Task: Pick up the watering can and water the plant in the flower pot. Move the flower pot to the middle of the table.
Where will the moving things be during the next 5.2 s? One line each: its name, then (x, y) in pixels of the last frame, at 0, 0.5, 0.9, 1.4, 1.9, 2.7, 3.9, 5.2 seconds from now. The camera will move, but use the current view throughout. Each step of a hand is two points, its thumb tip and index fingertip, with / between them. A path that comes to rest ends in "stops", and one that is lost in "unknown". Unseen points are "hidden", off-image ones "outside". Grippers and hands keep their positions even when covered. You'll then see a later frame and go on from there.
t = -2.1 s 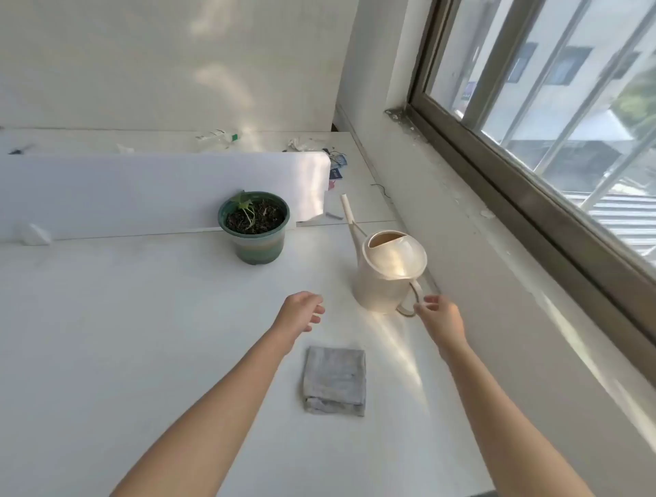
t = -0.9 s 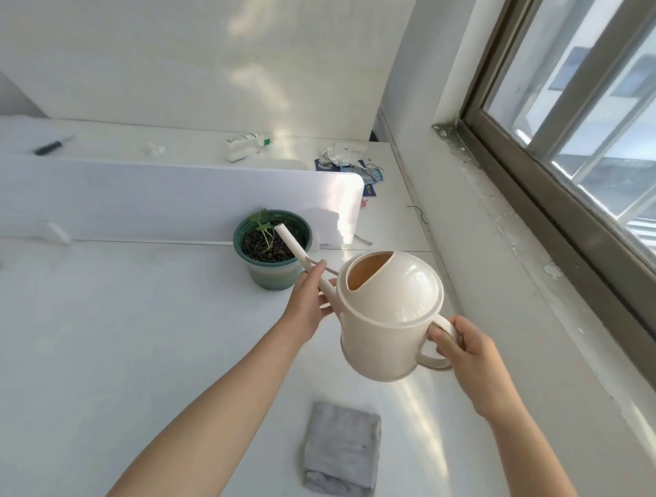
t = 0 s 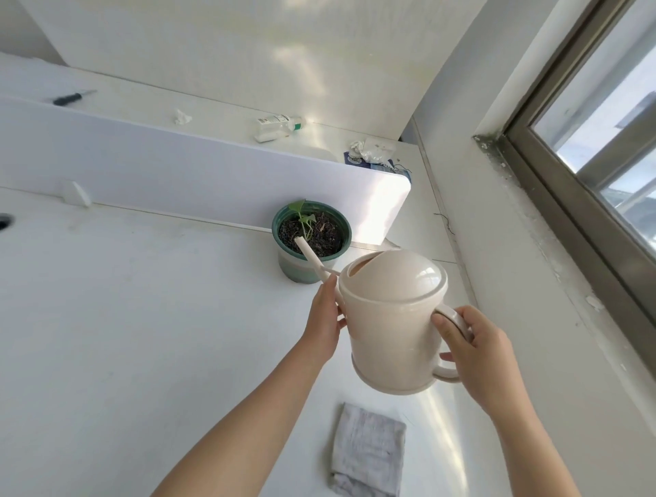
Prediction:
cream plastic watering can: (393, 320) (420, 308) (409, 334) (317, 373) (234, 391) (219, 395) (219, 395) (230, 388)
left hand: (337, 274)/(354, 275) (374, 255)/(392, 263) (358, 277)/(375, 289) (248, 313)/(265, 317) (142, 350)/(162, 349) (247, 234)/(255, 234) (290, 213)/(277, 219) (132, 356)/(143, 339)
right hand: (434, 315)/(437, 330) (463, 305)/(469, 329) (447, 336)/(449, 348) (358, 396)/(356, 386) (281, 400)/(294, 423) (354, 268)/(353, 262) (349, 224)/(357, 225) (283, 415)/(277, 417)

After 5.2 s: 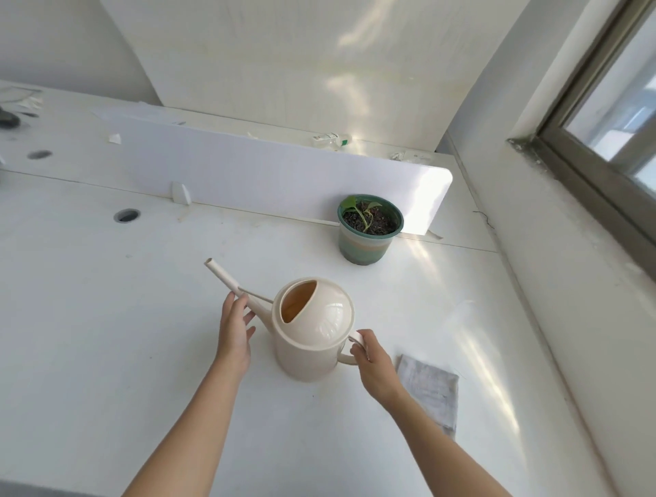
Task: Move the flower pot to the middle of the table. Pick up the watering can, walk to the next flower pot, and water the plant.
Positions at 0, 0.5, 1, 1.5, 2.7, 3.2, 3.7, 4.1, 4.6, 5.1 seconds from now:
cream plastic watering can: (312, 328) (303, 339) outside outside outside outside outside outside outside outside
left hand: (245, 293)/(249, 286) (204, 310)/(204, 286) outside unknown
right hand: (357, 346)/(352, 346) (357, 350)/(354, 357) outside outside outside outside outside outside outside outside

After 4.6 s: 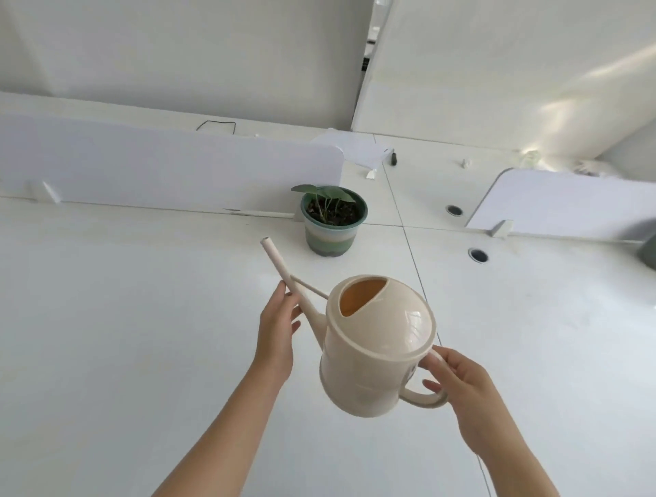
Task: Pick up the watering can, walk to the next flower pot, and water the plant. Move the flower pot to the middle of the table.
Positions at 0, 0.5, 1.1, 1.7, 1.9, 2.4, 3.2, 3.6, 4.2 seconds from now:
cream plastic watering can: (375, 343) (384, 300) (389, 283) (415, 268) (418, 271) (378, 277) (355, 349) (311, 353) (294, 355)
left hand: (299, 291)/(308, 273) (336, 248)/(340, 246) (345, 241)/(349, 238) (371, 225)/(374, 225) (369, 228)/(375, 227) (333, 234)/(340, 231) (277, 296)/(285, 294) (226, 315)/(234, 310) (210, 309)/(212, 294)
right hand: (412, 348)/(406, 356) (410, 287)/(405, 311) (409, 251)/(425, 282) (432, 232)/(446, 265) (431, 237)/(447, 270) (395, 250)/(409, 281) (392, 358)/(387, 367) (353, 359)/(351, 369) (358, 320)/(353, 316)

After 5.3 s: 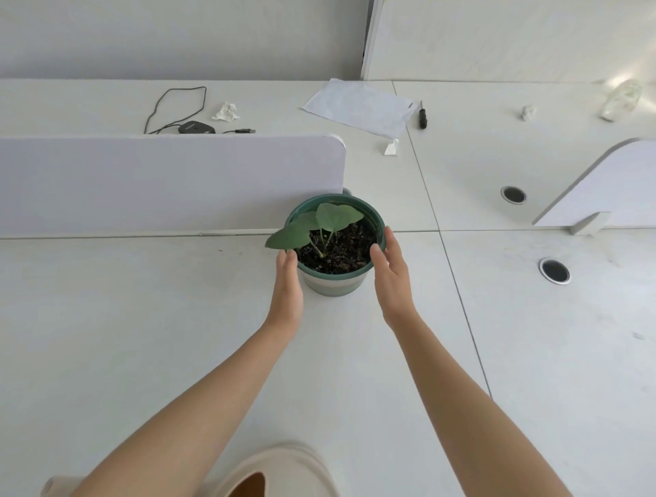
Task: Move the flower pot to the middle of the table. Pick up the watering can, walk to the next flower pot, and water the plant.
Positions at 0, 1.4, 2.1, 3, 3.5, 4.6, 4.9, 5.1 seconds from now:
cream plastic watering can: (279, 478) (279, 478) (293, 475) outside outside hidden hidden hidden
left hand: (292, 250)/(293, 236) (32, 484)/(59, 476) outside/(112, 476) outside unknown
right hand: (374, 245)/(381, 224) (379, 453)/(362, 445) outside outside unknown

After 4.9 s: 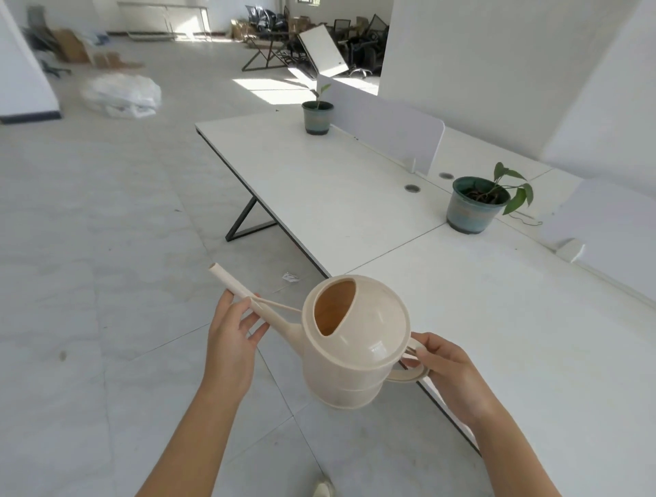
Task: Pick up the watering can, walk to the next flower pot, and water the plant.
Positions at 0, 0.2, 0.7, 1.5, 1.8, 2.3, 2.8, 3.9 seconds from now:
cream plastic watering can: (353, 338) (338, 280) (353, 212) (420, 210) (454, 209) (481, 218) (477, 212) (476, 206)
left hand: (248, 294)/(246, 276) (252, 245)/(257, 232) (310, 177)/(315, 169) (408, 181)/(409, 176) (445, 190)/(452, 188) (467, 195)/(474, 200) (469, 198)/(471, 197) (472, 190)/(473, 191)
right hand: (408, 354)/(394, 348) (389, 292)/(375, 287) (381, 224)/(374, 223) (424, 187)/(430, 215) (462, 181)/(462, 205) (505, 201)/(494, 202) (497, 195)/(489, 189) (493, 188)/(489, 186)

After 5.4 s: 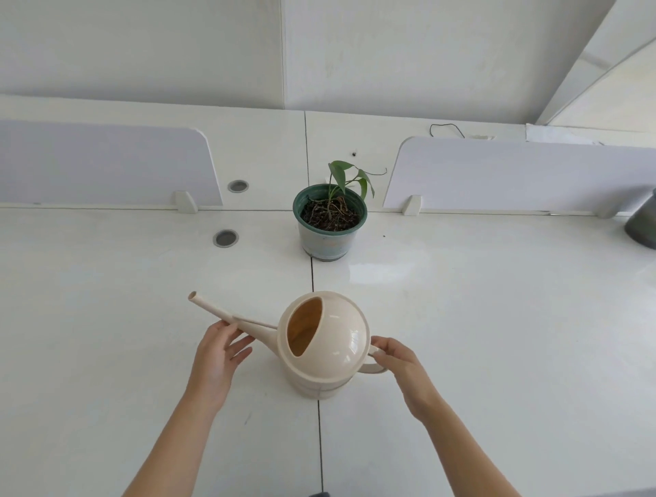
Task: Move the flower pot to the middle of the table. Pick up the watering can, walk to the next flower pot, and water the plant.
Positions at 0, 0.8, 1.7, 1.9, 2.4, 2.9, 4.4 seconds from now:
cream plastic watering can: (323, 343) (297, 339) (297, 339) (297, 339) (297, 339) (297, 339) outside
left hand: (236, 321)/(245, 318) (250, 248)/(257, 244) (295, 200)/(288, 205) (307, 193)/(297, 197) (230, 226)/(243, 221) (180, 339)/(184, 325) outside
right hand: (373, 355)/(362, 353) (369, 267)/(365, 254) (367, 210)/(372, 208) (355, 213)/(358, 209) (384, 255)/(381, 248) (355, 357)/(352, 338) outside

